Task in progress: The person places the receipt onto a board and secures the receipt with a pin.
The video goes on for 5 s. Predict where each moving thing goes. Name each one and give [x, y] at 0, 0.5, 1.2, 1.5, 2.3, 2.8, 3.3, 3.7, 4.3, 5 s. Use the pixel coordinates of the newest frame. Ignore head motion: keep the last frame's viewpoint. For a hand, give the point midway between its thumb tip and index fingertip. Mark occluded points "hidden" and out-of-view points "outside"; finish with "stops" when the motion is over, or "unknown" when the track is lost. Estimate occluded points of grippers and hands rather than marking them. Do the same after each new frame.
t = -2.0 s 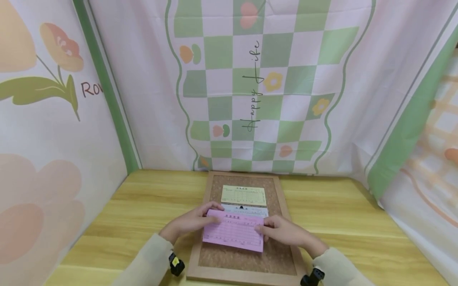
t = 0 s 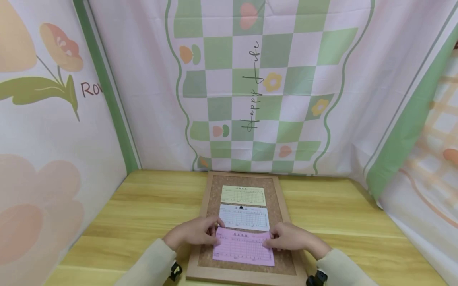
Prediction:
right hand: [278, 246] [278, 245] [278, 246] [278, 246] [282, 237] [297, 229] [314, 232] [323, 239] stops

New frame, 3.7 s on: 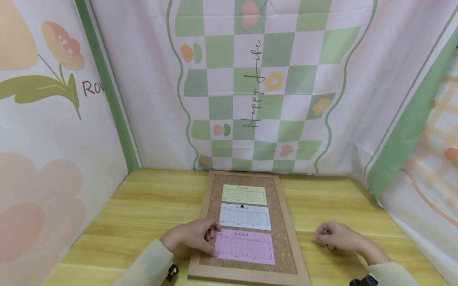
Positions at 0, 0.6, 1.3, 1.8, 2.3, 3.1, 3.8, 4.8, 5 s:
small white push pin: hidden [315, 241] [314, 239] [310, 234] [303, 231] [281, 225] [260, 227] [242, 231] [241, 231]
right hand: [324, 238] [326, 240] [325, 238] [320, 233] [313, 229] [290, 224] [269, 225] [252, 230] [250, 230]

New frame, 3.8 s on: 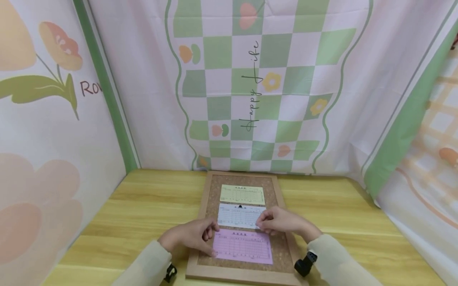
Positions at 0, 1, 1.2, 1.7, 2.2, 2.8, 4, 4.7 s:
small white push pin: [258, 226] [240, 231] stops
right hand: [267, 225] [250, 230] stops

